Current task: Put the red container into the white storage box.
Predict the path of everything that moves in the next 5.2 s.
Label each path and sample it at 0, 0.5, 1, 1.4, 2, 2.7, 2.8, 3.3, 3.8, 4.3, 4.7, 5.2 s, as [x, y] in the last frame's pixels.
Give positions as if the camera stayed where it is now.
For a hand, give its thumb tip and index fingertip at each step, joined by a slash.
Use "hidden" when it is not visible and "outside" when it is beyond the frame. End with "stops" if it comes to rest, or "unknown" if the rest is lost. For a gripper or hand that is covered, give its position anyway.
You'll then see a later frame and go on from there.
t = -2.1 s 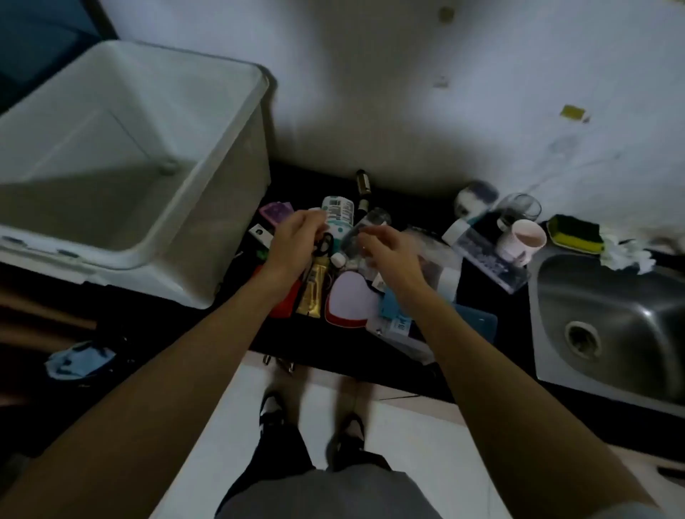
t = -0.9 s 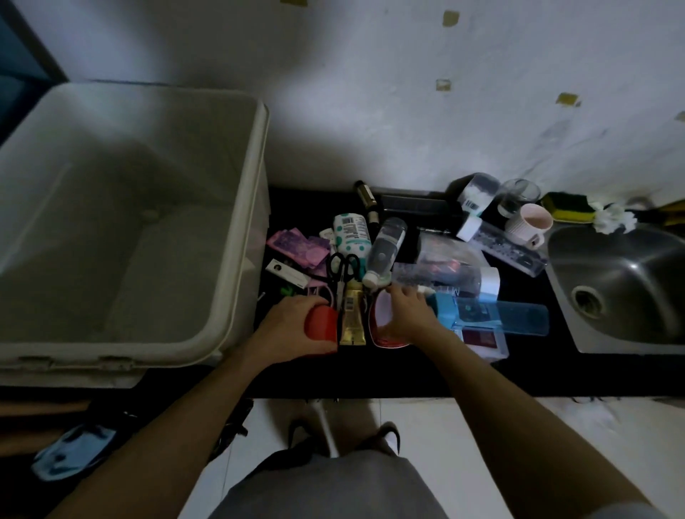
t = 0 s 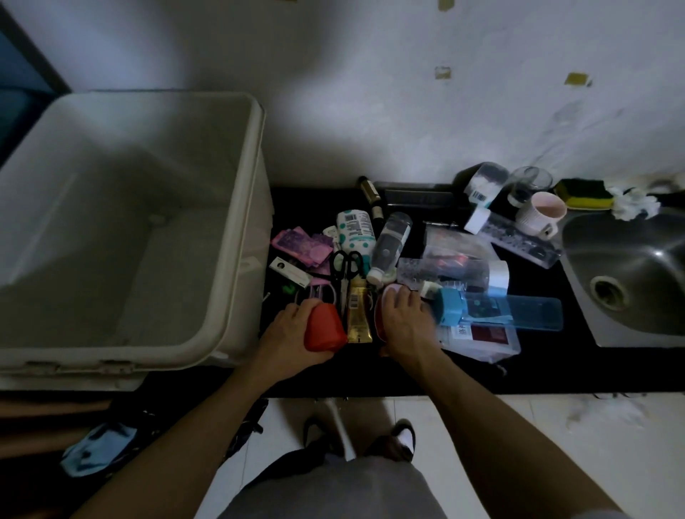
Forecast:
round red container: [324, 327] [323, 326] [351, 307] [351, 250] [218, 141] [128, 176] [140, 191] [176, 213] [185, 222] [184, 212] [175, 208] [177, 208]
red heart-shaped tin: [389, 311] [389, 307] [404, 304] [404, 240] [324, 144] [155, 128] [170, 148] [226, 202] [233, 224] [226, 216] [209, 210] [218, 216]
left hand: [336, 357]/[322, 303] [336, 356]/[320, 303] [380, 320]/[340, 272] [386, 259]/[332, 209] [236, 117]/[158, 82] [98, 141]/[101, 165] [116, 154]/[114, 181] [157, 197]/[143, 220] [165, 208]/[166, 224] [167, 210]/[174, 223] [160, 193]/[161, 204] [152, 153]/[166, 161]
right hand: [383, 349]/[394, 290] [380, 338]/[396, 291] [393, 290]/[416, 296] [403, 232]/[424, 228] [338, 127]/[359, 121] [146, 117]/[178, 125] [158, 136]/[189, 143] [216, 193]/[250, 213] [224, 218]/[246, 237] [214, 211]/[223, 220] [201, 187]/[203, 194] [166, 127]/[174, 138]

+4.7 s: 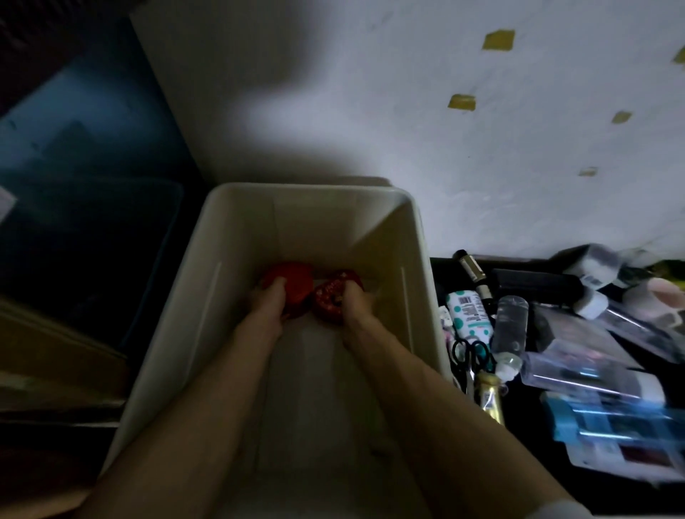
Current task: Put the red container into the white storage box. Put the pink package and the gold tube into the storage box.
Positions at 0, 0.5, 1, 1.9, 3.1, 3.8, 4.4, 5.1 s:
pink sachet package: [413, 326] [413, 326] [413, 326] [413, 326] [416, 330] [442, 329] [507, 279] [493, 186]
gold tube: [490, 398] [490, 398] [490, 398] [490, 398] [496, 421] [511, 403] [544, 340] [528, 237]
left hand: [282, 276]/[273, 282] [311, 252]/[319, 259] [423, 214]/[426, 213] [473, 333]/[463, 341] [428, 347]/[412, 346] [438, 342]/[443, 348] [485, 278]/[493, 286] [446, 192]/[450, 199]
right hand: [342, 280]/[339, 284] [352, 240]/[346, 244] [479, 225]/[472, 226] [515, 362]/[520, 366] [488, 391]/[499, 381] [499, 378]/[510, 368] [532, 318]/[549, 320] [523, 212]/[524, 224]

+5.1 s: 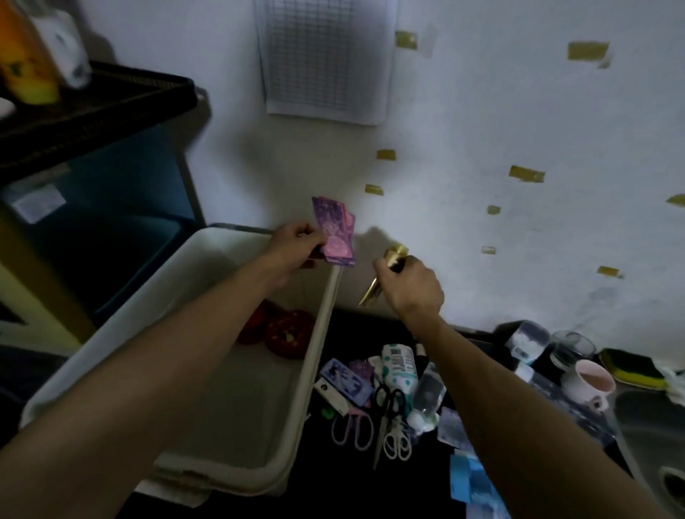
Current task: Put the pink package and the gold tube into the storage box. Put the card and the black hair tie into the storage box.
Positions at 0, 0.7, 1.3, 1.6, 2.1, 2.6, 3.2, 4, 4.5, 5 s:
pink sachet package: [335, 230] [225, 297] [223, 353] [224, 362] [225, 369] [210, 375] [219, 365] stops
gold tube: [383, 275] [244, 293] [255, 366] [253, 376] [253, 382] [245, 369] stops
left hand: [326, 237]/[320, 239] [219, 297]/[215, 302] [207, 358]/[207, 355] [207, 365]/[206, 363] [232, 365]/[223, 355] [223, 355]/[221, 352] [262, 282]/[251, 279] [392, 312]/[377, 312] [360, 379]/[363, 363] [348, 384]/[355, 364]
right hand: [381, 257]/[397, 271] [240, 275]/[256, 284] [241, 346]/[261, 345] [246, 354]/[257, 359] [249, 363]/[260, 366] [247, 363]/[256, 359] [267, 297]/[271, 297] [415, 369]/[426, 358] [409, 392]/[411, 379] [383, 393]/[396, 379]

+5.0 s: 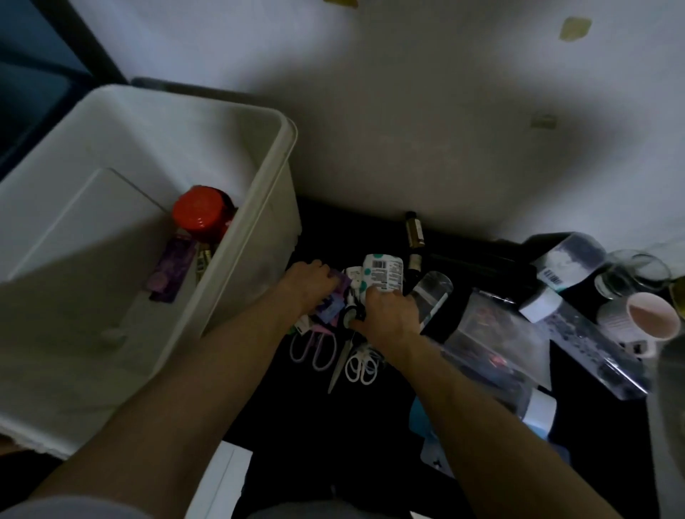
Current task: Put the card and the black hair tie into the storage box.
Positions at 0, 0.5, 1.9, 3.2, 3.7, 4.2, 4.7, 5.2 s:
blue-purple printed card pack: [332, 299] [332, 294] [237, 141] [172, 272] [171, 282] [181, 277] [167, 278] [173, 272]
black-handled scissors: [351, 334] [363, 322] [321, 167] [200, 269] [221, 293] [235, 295] [216, 293] [220, 295]
left hand: [314, 299]/[328, 276] [314, 289]/[317, 284] [235, 118]/[248, 114] [164, 251]/[164, 253] [166, 262]/[172, 256] [167, 257]/[159, 239] [170, 242]/[160, 242] [173, 190]/[169, 192]
right hand: [350, 316]/[372, 299] [358, 306]/[371, 313] [353, 129]/[356, 135] [193, 242]/[204, 242] [215, 260]/[240, 252] [231, 266]/[255, 258] [216, 267]/[237, 254] [186, 194]/[194, 196]

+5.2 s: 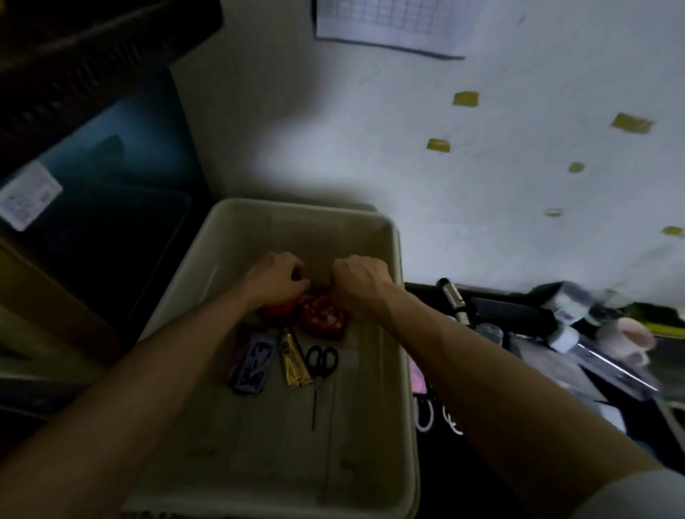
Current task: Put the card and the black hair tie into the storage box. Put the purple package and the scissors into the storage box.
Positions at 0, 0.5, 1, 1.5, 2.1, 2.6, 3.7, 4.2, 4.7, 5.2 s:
purple sachet package: [417, 377] [417, 377] [417, 377] [417, 377] [413, 362] [413, 362] [412, 331] [462, 282] [454, 210] [304, 219]
small scissors with dark blades and pale handles: [460, 411] [460, 411] [460, 411] [460, 411] [460, 411] [460, 411] [462, 414] [487, 344] [480, 278] [356, 253]
left hand: [309, 281]/[300, 283] [409, 248]/[399, 239] [473, 310]/[453, 298] [444, 364]/[421, 372] [425, 369]/[382, 357] [426, 368]/[371, 345] [408, 335]/[397, 330] [441, 280]/[438, 278] [428, 203]/[429, 200] [298, 209]/[296, 202]
right hand: [334, 283]/[341, 284] [445, 261]/[441, 243] [497, 336]/[495, 319] [477, 377]/[473, 361] [455, 382]/[456, 368] [454, 382]/[456, 371] [454, 403]/[447, 400] [486, 348]/[486, 348] [464, 270]/[461, 280] [350, 239]/[347, 247]

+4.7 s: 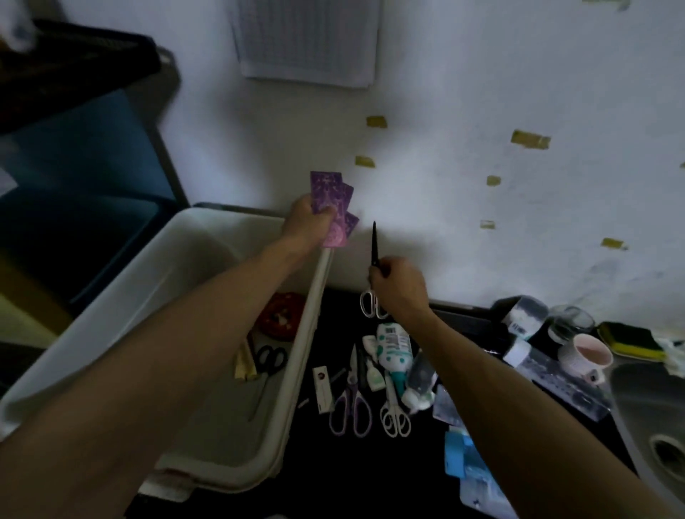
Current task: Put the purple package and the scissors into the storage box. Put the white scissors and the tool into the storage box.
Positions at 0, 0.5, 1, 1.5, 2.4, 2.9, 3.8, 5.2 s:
purple sachet package: [332, 209] [217, 214] [210, 291] [196, 365] [200, 399] stops
small scissors with dark blades and pale handles: [375, 273] [247, 243] [221, 303] [233, 375] [246, 392] [239, 394] hidden hidden
left hand: [333, 207]/[337, 205] [222, 211]/[223, 205] [209, 290]/[206, 283] [200, 363]/[205, 353] [210, 366]/[204, 359] [236, 289]/[229, 296] [402, 281]/[391, 282] [378, 407]/[369, 409]
right hand: [373, 269]/[373, 279] [262, 236]/[262, 244] [241, 310]/[239, 311] [244, 372]/[248, 367] [256, 372]/[264, 372] [240, 298]/[245, 306] [425, 339]/[417, 331] [398, 429]/[406, 425]

